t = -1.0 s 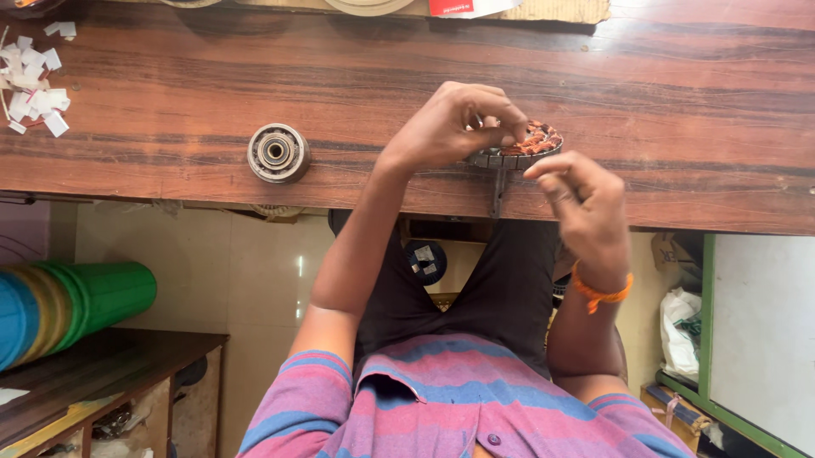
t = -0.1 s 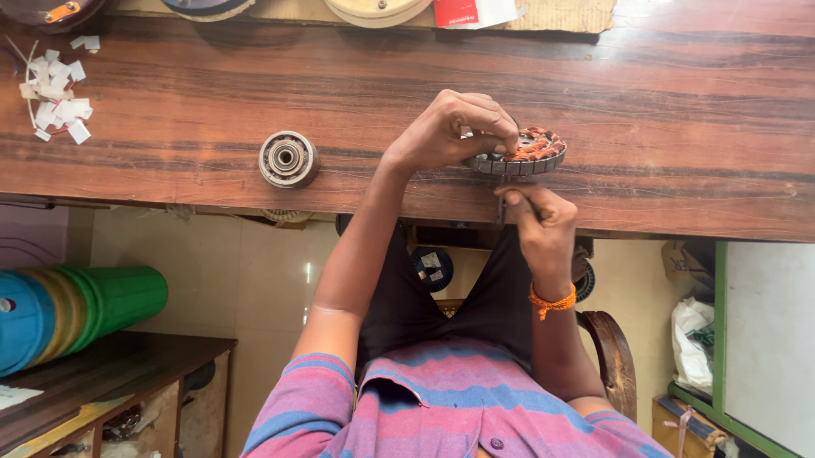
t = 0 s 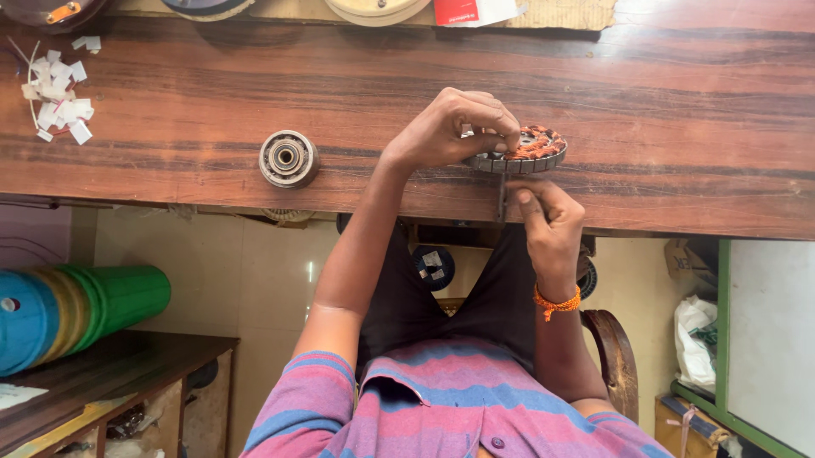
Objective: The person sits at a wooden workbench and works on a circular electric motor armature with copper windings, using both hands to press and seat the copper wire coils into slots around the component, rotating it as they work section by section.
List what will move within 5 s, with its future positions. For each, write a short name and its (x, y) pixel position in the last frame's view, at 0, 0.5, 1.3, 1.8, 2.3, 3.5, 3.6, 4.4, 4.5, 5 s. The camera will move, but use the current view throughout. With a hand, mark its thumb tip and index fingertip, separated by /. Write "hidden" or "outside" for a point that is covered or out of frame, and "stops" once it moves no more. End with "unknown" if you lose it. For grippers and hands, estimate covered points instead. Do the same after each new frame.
left hand: (505, 150)/(514, 140) (544, 182)/(540, 148) (542, 176)/(534, 145) (542, 132)/(542, 115) (517, 149)/(525, 140) (539, 180)/(544, 144) (539, 178)/(540, 145) (543, 141)/(523, 136) (539, 137)/(531, 125) (509, 151)/(517, 143)
right hand: (519, 190)/(510, 185) (562, 181)/(553, 184) (545, 113)/(540, 116) (548, 103)/(560, 107) (524, 193)/(533, 205) (578, 178)/(581, 174) (578, 171)/(581, 169) (541, 110)/(547, 109) (545, 109)/(555, 111) (514, 188)/(517, 193)

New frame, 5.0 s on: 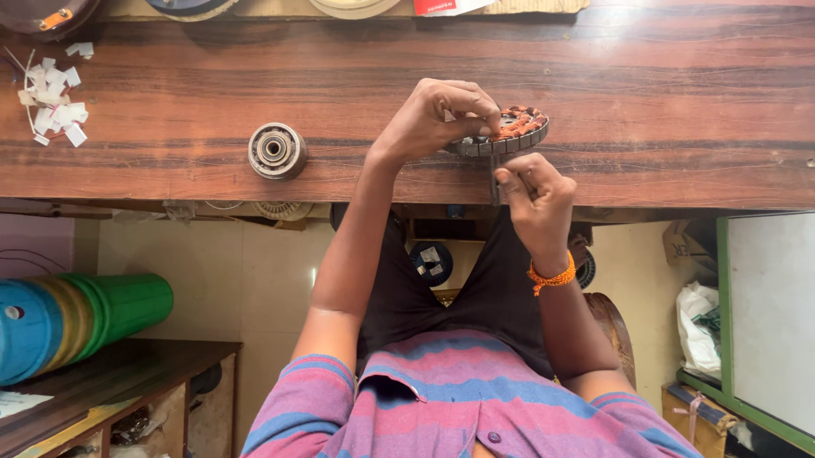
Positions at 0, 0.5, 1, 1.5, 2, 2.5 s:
left hand: (491, 132)/(498, 123) (513, 163)/(509, 121) (515, 156)/(512, 122) (515, 163)/(514, 125) (520, 118)/(512, 101) (492, 129)/(498, 120)
right hand: (498, 169)/(501, 174) (527, 153)/(525, 145) (544, 142)/(550, 143) (519, 111)/(529, 110) (519, 88)/(534, 85) (502, 175)/(510, 182)

